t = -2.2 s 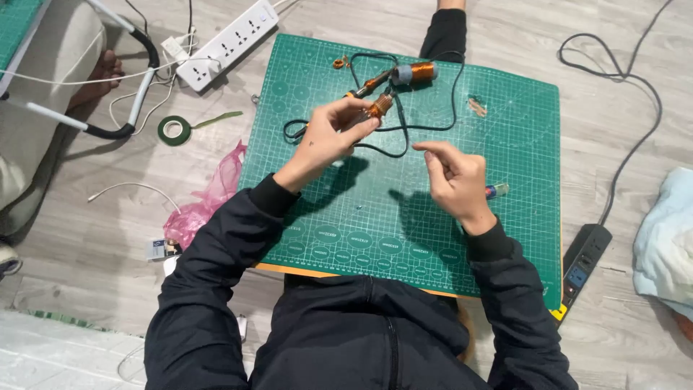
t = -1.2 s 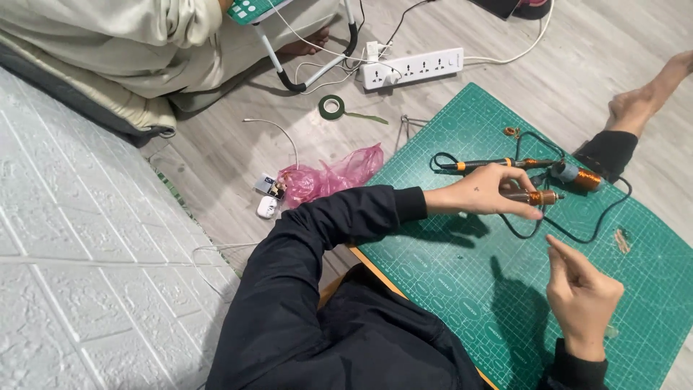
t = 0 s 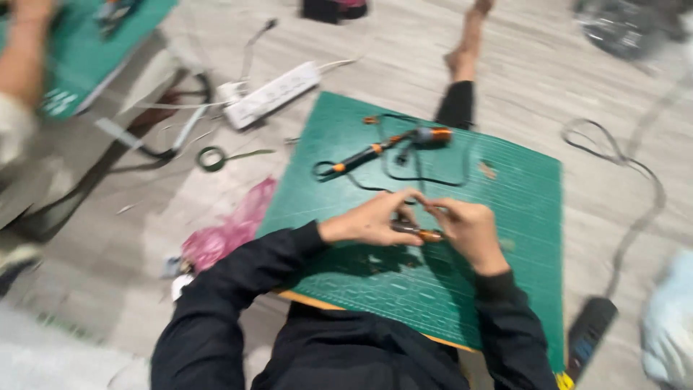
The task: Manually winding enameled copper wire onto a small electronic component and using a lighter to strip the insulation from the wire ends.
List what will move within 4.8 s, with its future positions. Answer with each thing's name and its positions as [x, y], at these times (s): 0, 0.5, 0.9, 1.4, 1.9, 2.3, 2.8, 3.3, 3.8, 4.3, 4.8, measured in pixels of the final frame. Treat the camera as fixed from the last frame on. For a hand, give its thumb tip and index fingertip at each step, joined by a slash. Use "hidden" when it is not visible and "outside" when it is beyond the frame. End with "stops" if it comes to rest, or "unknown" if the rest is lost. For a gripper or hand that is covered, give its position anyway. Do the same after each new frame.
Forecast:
small cylindrical component with copper winding: [422, 233] [416, 199] [422, 207] [423, 223] [430, 230] [425, 227] [421, 201] [414, 186] [420, 197] [425, 225] [420, 225]
left hand: [416, 243]/[426, 208] [415, 206]/[416, 194] [419, 211]/[422, 199] [422, 235]/[430, 217] [423, 232]/[435, 225] [423, 237]/[432, 211] [419, 210]/[423, 197] [415, 194]/[415, 176] [418, 209]/[421, 188] [426, 231]/[433, 217] [418, 235]/[434, 197]
right hand: [434, 211]/[430, 205] [432, 208]/[429, 208] [439, 216]/[432, 220] [440, 211]/[435, 213] [445, 208]/[447, 212] [446, 207]/[451, 213] [448, 207]/[445, 205] [442, 207]/[432, 198] [439, 207]/[432, 200] [437, 209]/[439, 211] [445, 211]/[443, 215]

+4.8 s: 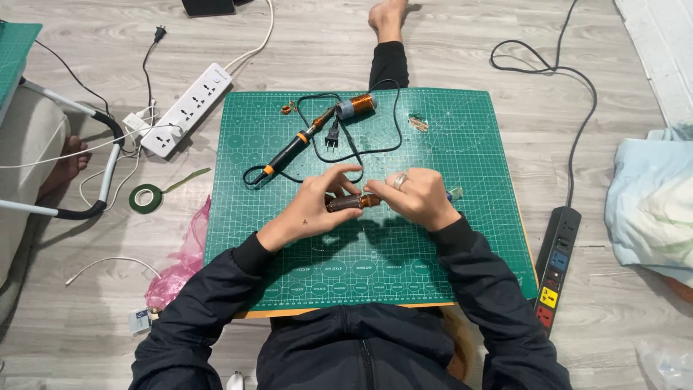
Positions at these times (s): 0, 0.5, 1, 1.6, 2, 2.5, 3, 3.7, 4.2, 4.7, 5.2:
small cylindrical component with copper winding: [357, 202] [343, 173] [362, 216] [342, 171] [360, 208] [332, 165] [320, 156] [324, 164] [325, 166] [326, 165] [336, 170]
left hand: [359, 212]/[361, 170] [343, 178]/[345, 163] [361, 224]/[368, 192] [341, 177]/[342, 162] [360, 214]/[364, 195] [337, 173]/[332, 157] [327, 161]/[319, 153] [333, 168]/[325, 157] [335, 172]/[328, 162] [336, 171]/[329, 160] [343, 178]/[336, 163]
right hand: [374, 181]/[374, 185] [367, 179]/[358, 182] [367, 186]/[372, 188] [371, 182]/[357, 187] [374, 187]/[374, 191] [372, 189]/[368, 192] [372, 188]/[373, 184] [533, 244]/[529, 228] [503, 226]/[499, 214] [503, 235]/[501, 224] [349, 189]/[352, 165]

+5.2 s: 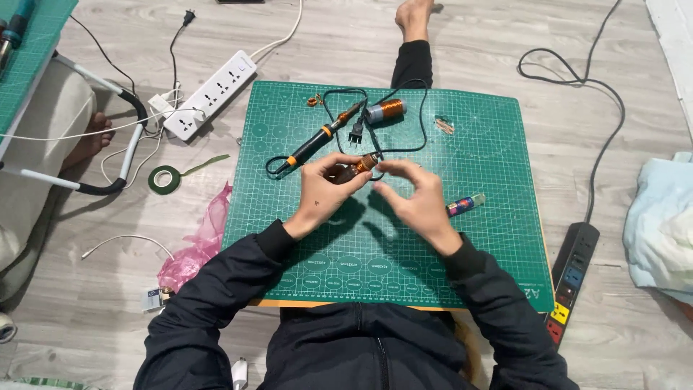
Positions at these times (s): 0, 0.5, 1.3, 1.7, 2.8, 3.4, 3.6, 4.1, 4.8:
small cylindrical component with copper winding: [361, 167] [375, 197] [368, 188] [374, 184] [380, 200] [368, 194] [362, 171] [378, 207] [360, 169]
left hand: [367, 176]/[360, 160] [380, 206]/[382, 187] [374, 195]/[373, 181] [372, 192]/[374, 177] [378, 209]/[382, 187] [371, 200]/[369, 189] [364, 178]/[361, 166] [376, 215]/[382, 182] [361, 175]/[358, 165]
right hand: [373, 186]/[378, 163] [395, 185]/[388, 181] [386, 185]/[388, 186] [390, 185]/[387, 183] [386, 189]/[386, 187] [382, 189]/[387, 189] [376, 190]/[380, 192] [389, 189]/[389, 188] [387, 180]/[385, 180]

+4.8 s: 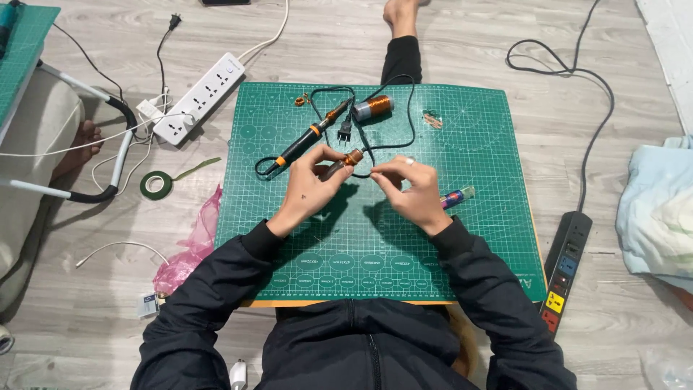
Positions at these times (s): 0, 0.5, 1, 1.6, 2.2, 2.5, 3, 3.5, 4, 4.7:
small cylindrical component with copper winding: [346, 164] [337, 155] [333, 151] [348, 165] [346, 167] [346, 169] [346, 168] [349, 169] [346, 165] [356, 179]
left hand: [348, 169]/[344, 159] [335, 152]/[330, 155] [332, 147]/[328, 151] [347, 160]/[342, 163] [344, 158]/[342, 164] [345, 155]/[343, 166] [342, 155]/[339, 164] [346, 160]/[342, 165] [343, 160]/[339, 159] [356, 170]/[351, 172]
right hand: [373, 173]/[370, 173] [377, 163]/[376, 167] [368, 180]/[359, 176] [375, 177]/[363, 169] [381, 176]/[367, 168] [370, 176]/[367, 177] [373, 169]/[403, 154] [389, 165]/[388, 178] [403, 153]/[401, 161] [411, 167]/[406, 151]

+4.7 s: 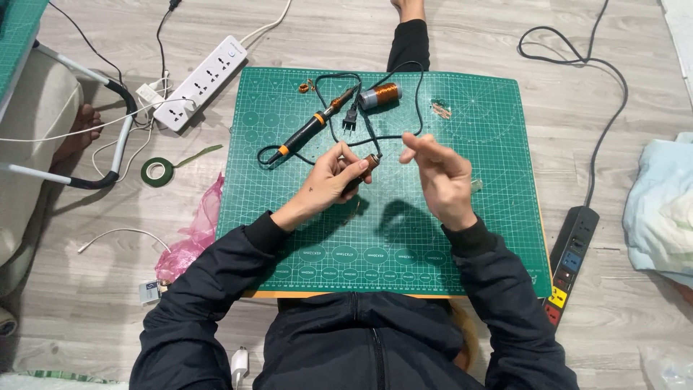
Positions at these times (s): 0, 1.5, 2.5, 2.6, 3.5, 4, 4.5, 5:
small cylindrical component with copper winding: [363, 169] [321, 125] [188, 76] [169, 76] [222, 81] [365, 174] stops
left hand: [363, 160]/[358, 162] [325, 125]/[319, 125] [190, 72]/[184, 81] [171, 69]/[165, 82] [215, 57]/[211, 75] [370, 173]/[358, 176] stops
right hand: [421, 158]/[417, 141] [439, 156]/[436, 176] [551, 140]/[551, 162] [564, 141]/[563, 163] [545, 186]/[562, 172] outside [372, 373]/outside outside

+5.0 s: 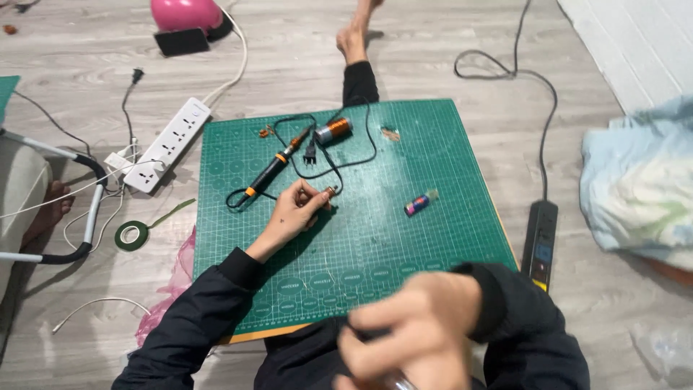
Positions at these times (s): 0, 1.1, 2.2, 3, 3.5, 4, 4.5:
small cylindrical component with copper winding: [324, 198] [321, 193] [319, 187] [316, 185] [331, 196] [343, 214] [341, 215]
left hand: [326, 196]/[316, 200] [323, 189]/[317, 193] [321, 185]/[313, 188] [317, 183]/[311, 184] [333, 200]/[327, 195] [344, 221]/[341, 211] [340, 224]/[341, 207]
right hand: [338, 363]/[382, 372] [351, 233]/[354, 247] [332, 203]/[330, 196] [347, 185]/[338, 184] [347, 195]/[341, 194] [347, 198]/[345, 193] [345, 190]/[350, 193]

